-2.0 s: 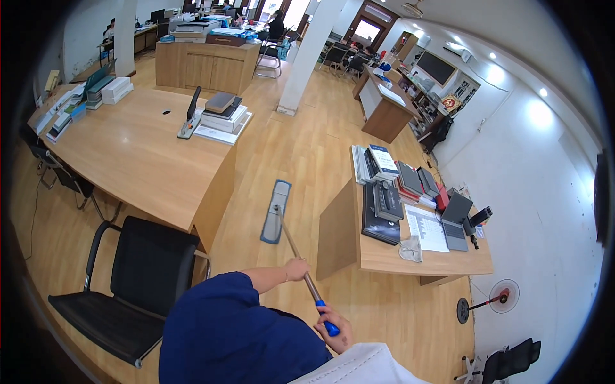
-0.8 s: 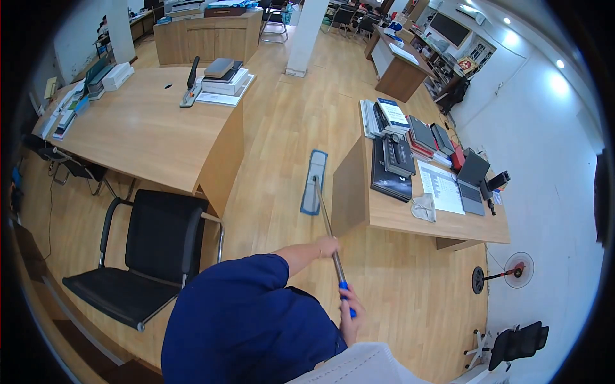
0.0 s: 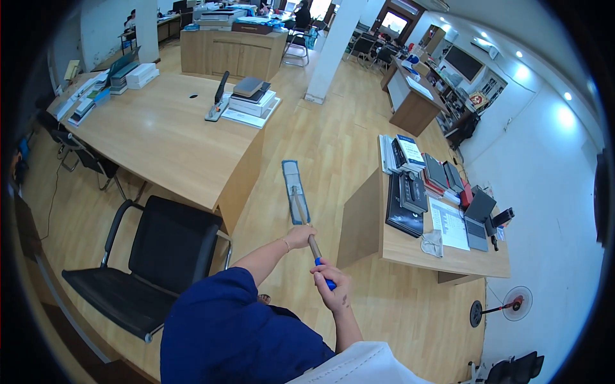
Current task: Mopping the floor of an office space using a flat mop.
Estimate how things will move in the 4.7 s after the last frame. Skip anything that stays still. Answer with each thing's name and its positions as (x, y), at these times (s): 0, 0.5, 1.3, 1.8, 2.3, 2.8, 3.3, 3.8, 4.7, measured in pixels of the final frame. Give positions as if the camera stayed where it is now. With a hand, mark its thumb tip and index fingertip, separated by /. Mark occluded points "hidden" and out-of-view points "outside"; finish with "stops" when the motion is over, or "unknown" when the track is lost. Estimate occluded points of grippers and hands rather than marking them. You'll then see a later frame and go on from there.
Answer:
flat mop with blue-tipped metal handle: (303, 216) (277, 298) outside (176, 380) (178, 367) outside outside outside outside
left hand: (313, 240)/(311, 240) (302, 305)/(297, 302) (192, 375)/(194, 357) unknown
right hand: (317, 274)/(317, 277) (320, 378)/(319, 376) outside (170, 347)/(175, 344) (199, 349)/(207, 349) (242, 374)/(249, 374) (295, 358)/(302, 360) (305, 354)/(308, 356) (294, 375)/(298, 379)

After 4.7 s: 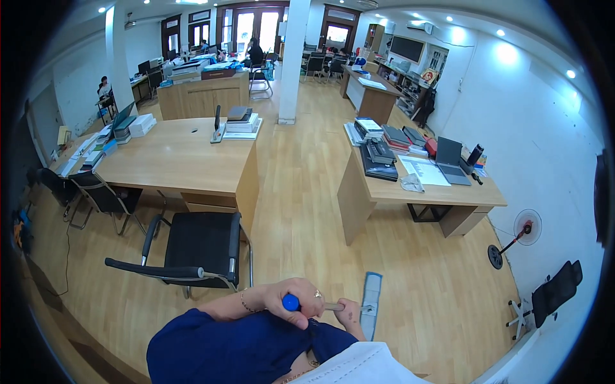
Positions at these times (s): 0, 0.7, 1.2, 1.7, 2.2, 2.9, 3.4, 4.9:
flat mop with blue-tipped metal handle: (339, 307) (341, 312) (288, 318) (326, 329) (381, 334) (330, 319) (331, 326) (453, 291)
left hand: (305, 331)/(298, 319) (306, 322)/(300, 322) (234, 290)/(235, 287) (290, 325)/(282, 322) (361, 343)/(356, 339) (294, 317)/(295, 311) (279, 356)/(278, 350) (456, 255)/(455, 255)
right hand: (333, 303)/(338, 309) (339, 312)/(342, 313) (294, 319)/(299, 325) (330, 328)/(334, 332) (374, 333)/(381, 332) (326, 318)/(333, 318) (323, 321)/(329, 324) (426, 302)/(427, 305)

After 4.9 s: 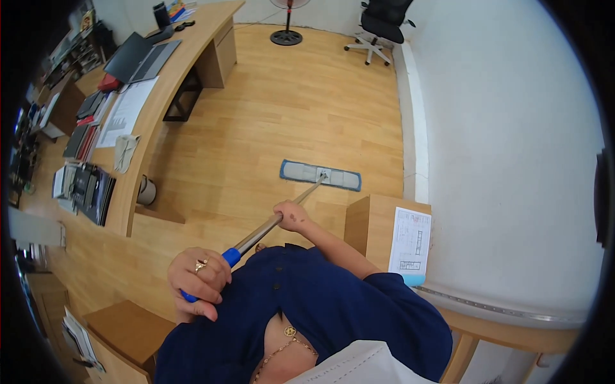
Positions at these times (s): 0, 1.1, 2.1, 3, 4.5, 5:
flat mop with blue-tipped metal handle: (281, 216) (354, 145) (252, 168) (257, 161) stops
left hand: (217, 326)/(217, 304) (402, 126)/(402, 127) (378, 121)/(370, 126) (377, 132)/(367, 128) (372, 132)/(364, 128) (377, 136)/(369, 130)
right hand: (279, 217)/(282, 218) (365, 162)/(370, 159) (268, 175)/(269, 176) (294, 162)/(292, 163) (319, 135)/(314, 134) (331, 126)/(324, 125)

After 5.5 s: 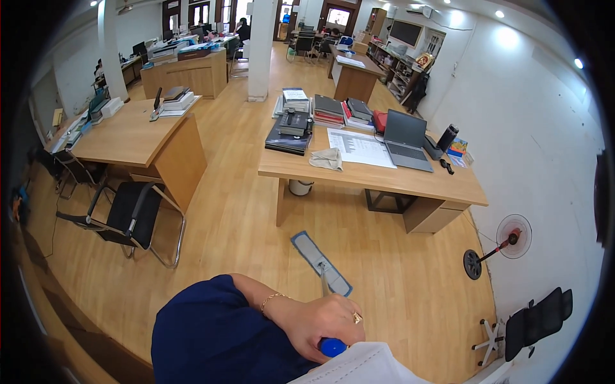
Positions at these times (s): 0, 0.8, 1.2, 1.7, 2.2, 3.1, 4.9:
flat mop with blue-tipped metal handle: (325, 281) (343, 307) (339, 297) (334, 273) (357, 318) (373, 236) (415, 283)
left hand: (343, 365)/(354, 352) (374, 352)/(368, 340) (356, 326)/(348, 320) (342, 294)/(338, 293) (363, 339)/(358, 335) (378, 263)/(372, 263) (405, 304)/(404, 302)
right hand: (398, 336)/(397, 328) outside outside (341, 344)/(348, 348) outside (413, 280)/(406, 285) (437, 338)/(437, 340)

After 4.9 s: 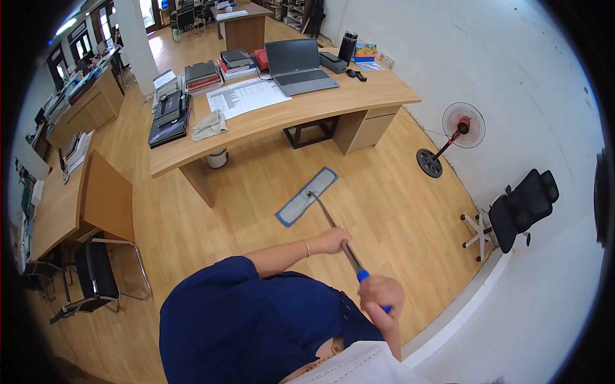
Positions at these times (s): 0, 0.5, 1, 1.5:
flat mop with blue-tipped metal handle: (334, 228) (304, 154) (296, 154) (313, 181)
left hand: (346, 246)/(344, 244) (308, 176)/(312, 161) (306, 174)/(301, 172) (311, 195)/(304, 194)
right hand: (363, 308)/(367, 307) (303, 172)/(309, 169) (293, 174)/(297, 176) (299, 202)/(301, 202)

